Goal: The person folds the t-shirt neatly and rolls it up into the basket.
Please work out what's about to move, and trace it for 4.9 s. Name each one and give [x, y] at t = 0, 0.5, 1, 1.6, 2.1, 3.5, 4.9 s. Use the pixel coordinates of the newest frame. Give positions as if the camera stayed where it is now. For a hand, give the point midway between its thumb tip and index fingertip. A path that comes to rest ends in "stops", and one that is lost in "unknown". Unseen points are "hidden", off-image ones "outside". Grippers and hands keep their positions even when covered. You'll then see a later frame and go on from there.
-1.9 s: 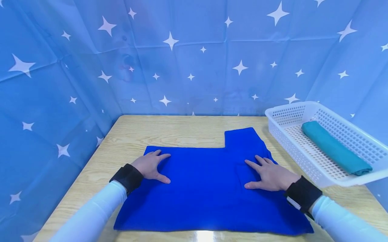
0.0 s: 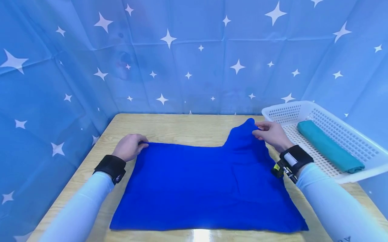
blue t-shirt: [210, 184] [209, 191] [208, 196] [209, 196] [209, 196] [209, 172] [208, 172]
left hand: [148, 144] [138, 163] [138, 181] [136, 182] [137, 185] [173, 156] [169, 167]
right hand: [252, 129] [271, 148] [271, 171] [274, 178] [272, 192] [247, 157] [242, 177]

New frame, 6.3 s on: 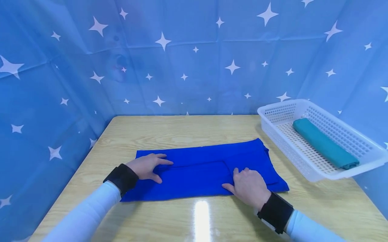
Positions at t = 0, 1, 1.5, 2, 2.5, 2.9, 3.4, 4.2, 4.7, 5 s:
blue t-shirt: [205, 171] [201, 169] [202, 168] [210, 165] [216, 165] [219, 165] [224, 164] [222, 165] [225, 164] [225, 163]
left hand: [168, 172] [176, 181] [182, 182] [202, 190] [210, 186] [211, 188] [220, 184] [220, 183] [222, 183] [223, 182]
right hand: [229, 178] [226, 150] [217, 156] [219, 151] [219, 147] [216, 148] [219, 144] [223, 157] [215, 151] [216, 150]

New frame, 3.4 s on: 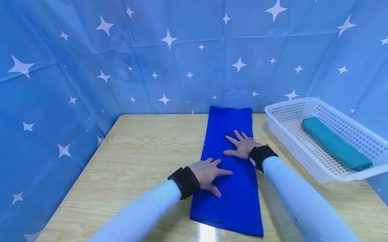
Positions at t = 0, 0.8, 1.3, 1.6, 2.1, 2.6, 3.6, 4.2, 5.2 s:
left hand: [225, 183] [225, 183] [227, 183] [229, 181] [228, 184] [228, 181] [214, 203] [214, 214] [204, 214]
right hand: [224, 143] [228, 156] [221, 150] [221, 149] [223, 141] [224, 141] [242, 208] [243, 217] [248, 224]

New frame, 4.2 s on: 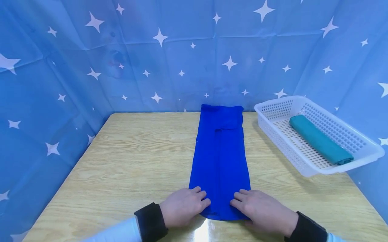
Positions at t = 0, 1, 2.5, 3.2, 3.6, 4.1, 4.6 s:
blue t-shirt: [221, 161] [220, 160] [220, 156] [220, 156] [220, 154] stops
left hand: [204, 209] [194, 209] [197, 192] [200, 196] [194, 191] [197, 182] [197, 182]
right hand: [233, 211] [237, 217] [237, 196] [235, 201] [237, 193] [234, 181] [236, 185]

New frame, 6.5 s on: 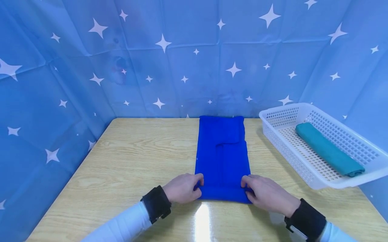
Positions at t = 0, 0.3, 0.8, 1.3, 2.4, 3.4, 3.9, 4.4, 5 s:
blue t-shirt: [222, 161] [223, 161] [222, 160] [222, 165] [222, 161] [222, 164] [223, 163] [223, 161] [221, 170]
left hand: [199, 188] [199, 187] [204, 194] [200, 188] [206, 189] [203, 177] [207, 181] [204, 181] [202, 181]
right hand: [243, 190] [242, 192] [239, 196] [241, 193] [233, 192] [235, 181] [234, 184] stops

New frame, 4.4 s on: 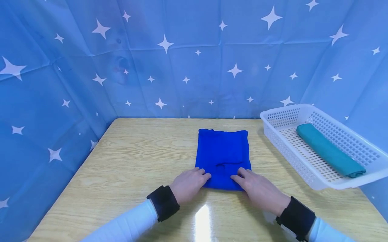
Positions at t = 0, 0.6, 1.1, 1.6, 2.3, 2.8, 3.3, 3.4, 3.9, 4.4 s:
blue t-shirt: [224, 161] [222, 170] [222, 168] [222, 167] [222, 165] [221, 172] [221, 169] [221, 169] [221, 167] [221, 177]
left hand: [205, 181] [203, 181] [202, 176] [208, 181] [204, 177] [201, 177] [199, 167] [200, 167] [203, 174] [202, 176]
right hand: [235, 184] [235, 184] [237, 177] [236, 183] [235, 182] [234, 179] [235, 169] [235, 170] [233, 177] [233, 178]

